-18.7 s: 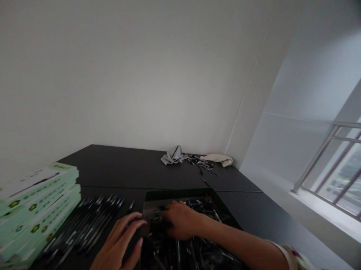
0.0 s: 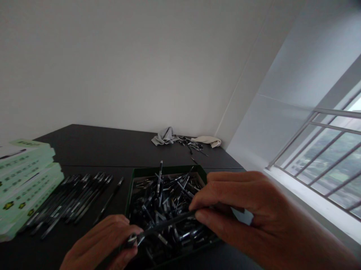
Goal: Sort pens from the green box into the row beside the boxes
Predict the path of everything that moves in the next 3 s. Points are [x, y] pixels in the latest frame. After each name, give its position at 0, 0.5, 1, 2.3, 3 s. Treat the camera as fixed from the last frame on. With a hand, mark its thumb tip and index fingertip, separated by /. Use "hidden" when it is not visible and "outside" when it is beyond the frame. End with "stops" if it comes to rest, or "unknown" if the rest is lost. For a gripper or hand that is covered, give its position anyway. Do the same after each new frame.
black pen barrel: hidden hidden [120, 244] [119, 247] [115, 250]
thin black pen refill: [172, 221] [173, 221] [158, 196] [162, 189] [161, 190]
right hand: [197, 211]/[198, 232] [191, 212]/[206, 240] [172, 187]/[170, 190] [153, 208]/[145, 213] [150, 213]/[144, 217]

